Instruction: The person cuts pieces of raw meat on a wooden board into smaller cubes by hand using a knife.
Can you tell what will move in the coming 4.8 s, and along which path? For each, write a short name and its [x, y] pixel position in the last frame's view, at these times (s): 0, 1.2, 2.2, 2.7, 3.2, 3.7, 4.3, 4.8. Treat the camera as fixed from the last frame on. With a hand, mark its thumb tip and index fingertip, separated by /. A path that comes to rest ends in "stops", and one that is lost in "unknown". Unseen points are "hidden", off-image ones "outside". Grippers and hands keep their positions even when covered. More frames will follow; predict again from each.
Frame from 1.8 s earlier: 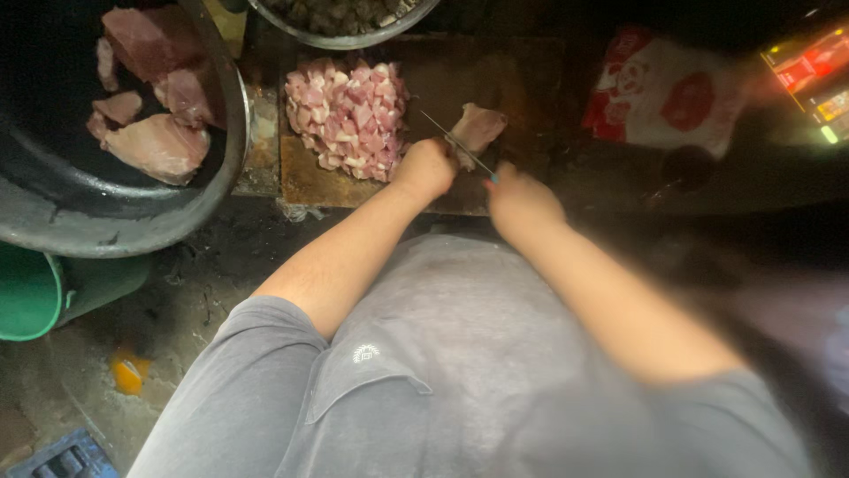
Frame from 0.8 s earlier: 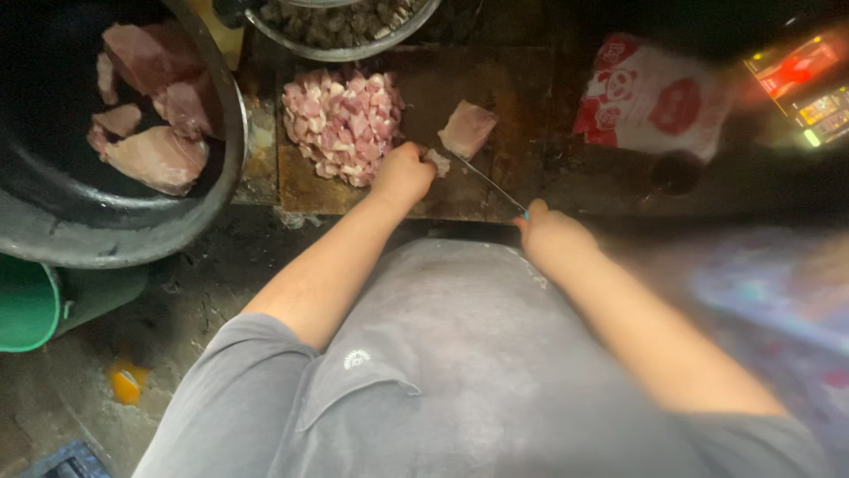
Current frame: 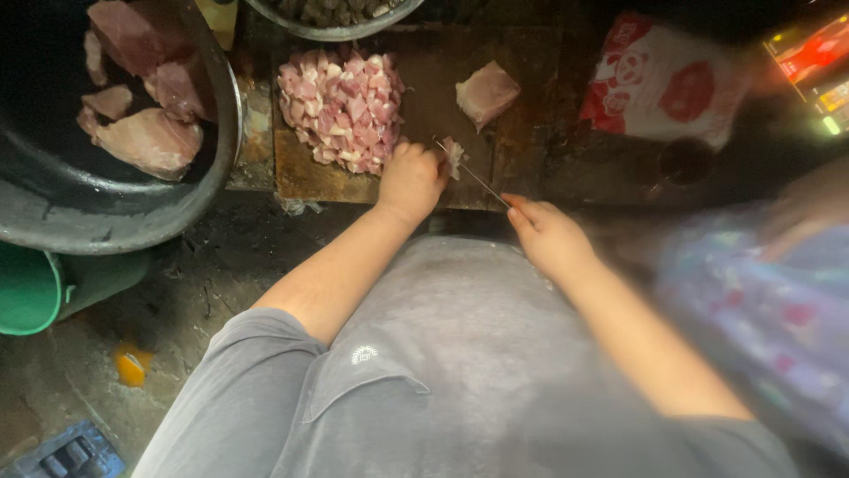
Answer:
blue-handled kitchen knife: [492, 193] [542, 222] [555, 226] [545, 224] [543, 217] [540, 193] [449, 164] [430, 157]
thick chunk of raw meat: [487, 94] [487, 94] [458, 120] [447, 181] [429, 165] [451, 151] [451, 136] [451, 136]
left hand: [444, 168]/[440, 164] [449, 176]/[466, 155] [473, 130]/[471, 103] [450, 136]/[455, 144] [438, 163]/[440, 129] [442, 155]/[431, 142] [441, 148]/[446, 161] [418, 144]/[423, 157]
right hand: [511, 214]/[507, 196] [562, 243]/[561, 228] [576, 256]/[574, 238] [563, 252]/[562, 232] [560, 243]/[560, 222] [556, 233]/[567, 196] [747, 144]/[846, 111] [759, 133]/[846, 102]

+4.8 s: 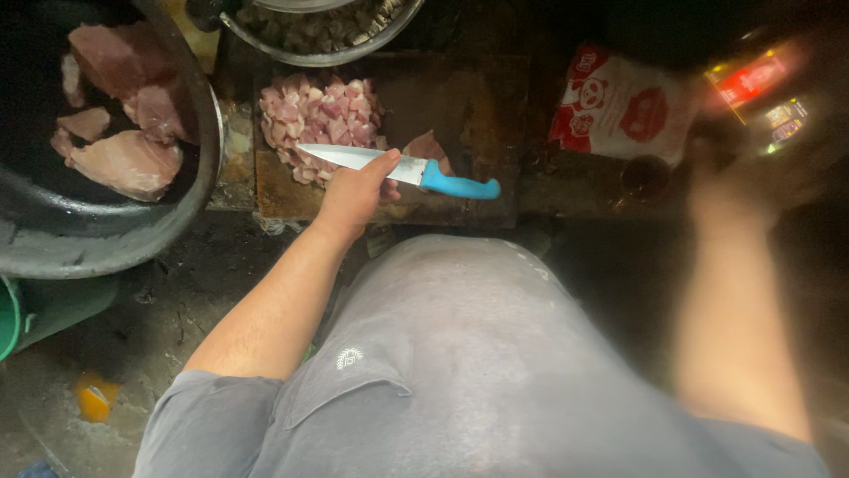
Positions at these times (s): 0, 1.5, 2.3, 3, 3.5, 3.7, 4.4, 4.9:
blue-handled kitchen knife: [402, 169] [507, 168] [491, 193] [465, 190] [429, 154] [463, 192] [480, 211] [494, 223]
thick chunk of raw meat: [426, 149] [426, 168] [431, 158] [419, 153] [414, 156] [419, 154] [399, 164] [400, 155]
left hand: [391, 155]/[395, 169] [418, 173]/[434, 155] [418, 182]/[420, 144] [420, 170]/[401, 163] [420, 170]/[411, 161] [420, 167]/[404, 164] [394, 171]/[387, 161] [398, 158]/[386, 152]
right hand: [694, 147]/[761, 120] [517, 211]/[529, 190] [499, 217]/[517, 228] [477, 213]/[497, 224] [438, 174]/[452, 182] [469, 210]/[486, 213] [493, 229]/[514, 231] [508, 246]/[526, 249]

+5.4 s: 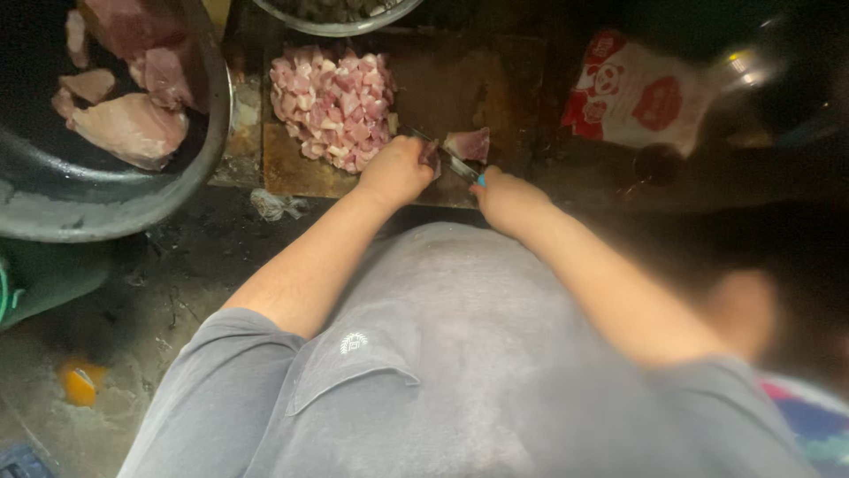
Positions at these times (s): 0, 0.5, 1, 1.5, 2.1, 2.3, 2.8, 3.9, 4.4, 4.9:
blue-handled kitchen knife: [460, 166] [506, 211] [527, 224] [526, 216] [533, 202] [529, 202] [520, 201] [477, 172] [490, 178] [492, 175]
thick chunk of raw meat: [428, 155] [434, 95] [416, 62] stops
small slice of raw meat: [468, 145] [468, 145] [468, 144] [462, 134] [440, 133] [439, 136] [435, 156] stops
left hand: [423, 168]/[420, 157] [428, 118]/[418, 76] [462, 150]/[459, 128] [451, 145]/[449, 124] [430, 132]/[432, 110] [445, 129]/[435, 114] [441, 145]/[430, 140] [430, 154]/[435, 146] [432, 153]/[437, 143] [437, 150]/[432, 142]
right hand: [476, 189]/[493, 190] [515, 232]/[535, 233] [539, 246]/[555, 258] [534, 238]/[551, 234] [539, 228]/[548, 211] [537, 228]/[542, 216] [534, 223]/[537, 208] [494, 192]/[493, 175] [502, 193]/[503, 177] [504, 201]/[504, 194]

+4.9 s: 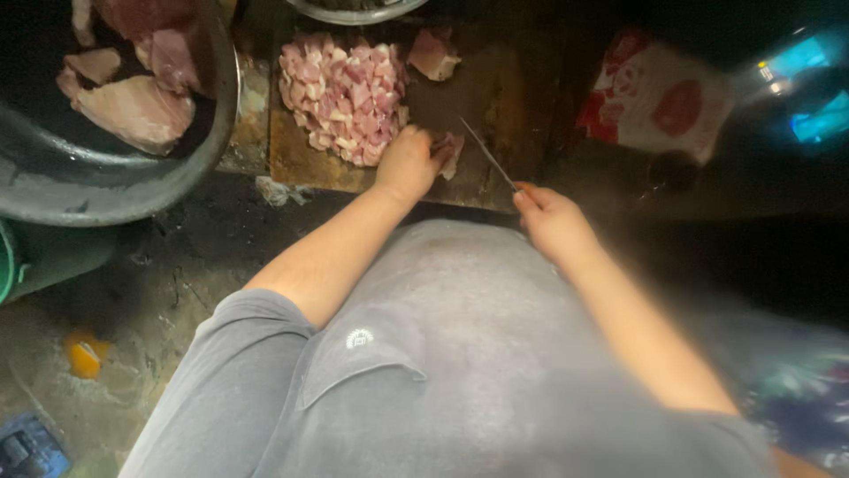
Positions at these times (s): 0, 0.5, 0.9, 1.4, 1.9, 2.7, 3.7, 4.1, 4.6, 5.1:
blue-handled kitchen knife: [504, 175] [483, 169] [500, 175] [492, 179] [476, 168] [485, 184] [492, 183] [500, 173] [476, 167] [497, 177]
small slice of raw meat: [448, 154] [448, 157] [446, 160] [447, 162] [442, 163] [443, 169] [426, 163] [445, 149] stops
left hand: [450, 148]/[445, 139] [443, 152]/[445, 147] [442, 149]/[434, 132] [438, 158]/[436, 148] [435, 159]/[429, 151] [431, 165]/[429, 161] [417, 157]/[419, 147] [431, 151]/[433, 140] [421, 159]/[433, 152] [423, 161]/[440, 152]
right hand: [516, 203]/[515, 195] [496, 183]/[494, 173] [518, 191]/[515, 185] [508, 197]/[508, 189] [492, 181]/[495, 174] [493, 194]/[493, 187] [507, 199]/[506, 195] [513, 193]/[516, 183] [491, 182]/[494, 176] [511, 193]/[514, 182]

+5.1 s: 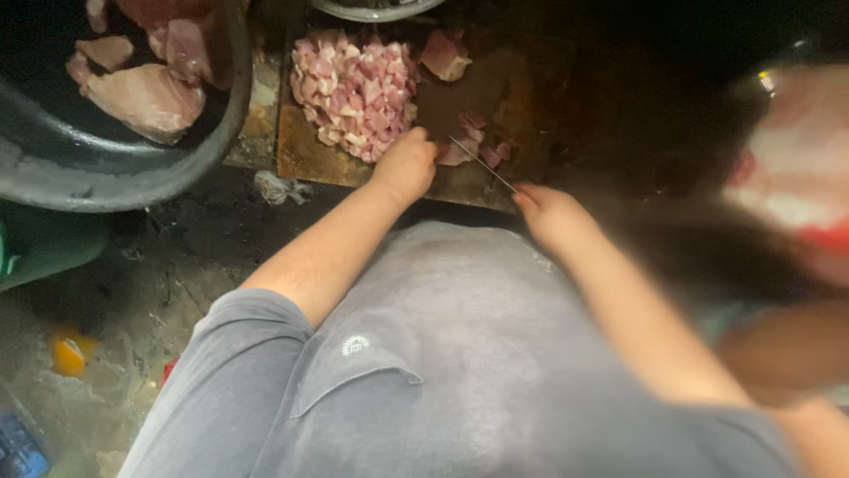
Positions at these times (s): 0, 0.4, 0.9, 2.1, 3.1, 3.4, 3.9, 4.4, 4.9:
blue-handled kitchen knife: [501, 179] [505, 180] [507, 186] [496, 177] [509, 172] [488, 176] [490, 175] [552, 236] [562, 252]
small slice of raw meat: [454, 153] [460, 158] [446, 168] [449, 139] [437, 134] [432, 142] hidden hidden hidden
left hand: [427, 161]/[444, 152] [431, 165]/[444, 155] [416, 169]/[420, 167] [426, 151]/[425, 148] [425, 148]/[427, 136] [423, 150]/[415, 150] [412, 147]/[411, 144] [482, 141]/[470, 123] [412, 153]/[406, 150]
right hand: [516, 195]/[518, 185] [521, 196]/[524, 187] [522, 204]/[525, 195] [514, 196]/[517, 184] [523, 188]/[528, 183] [506, 192]/[509, 187] [507, 189]/[509, 185] [568, 257]/[573, 246] [580, 277]/[581, 264]

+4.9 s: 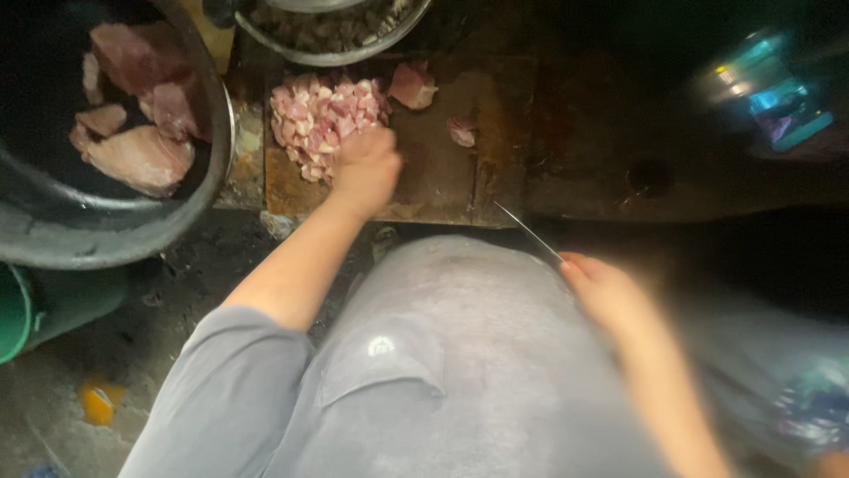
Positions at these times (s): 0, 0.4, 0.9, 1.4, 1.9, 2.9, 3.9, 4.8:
blue-handled kitchen knife: [545, 246] [543, 236] [539, 232] [535, 233] [526, 226] [503, 195] [497, 195] [492, 216]
small pink morsel of raw meat: [460, 131] [442, 131] [418, 130] [440, 154] [393, 146] [433, 172] [432, 167] hidden
left hand: [395, 168]/[390, 166] [457, 144]/[474, 126] [413, 130]/[418, 120] [434, 161]/[444, 155] [371, 133]/[394, 127] [423, 168]/[426, 153] [435, 171]/[429, 160] [397, 167]/[397, 159]
right hand: [564, 267]/[565, 256] [560, 256]/[561, 246] [557, 254]/[560, 242] [550, 251]/[551, 240] [542, 246]/[545, 233] [520, 217]/[520, 208] [512, 216]/[510, 206] [511, 231]/[514, 221]

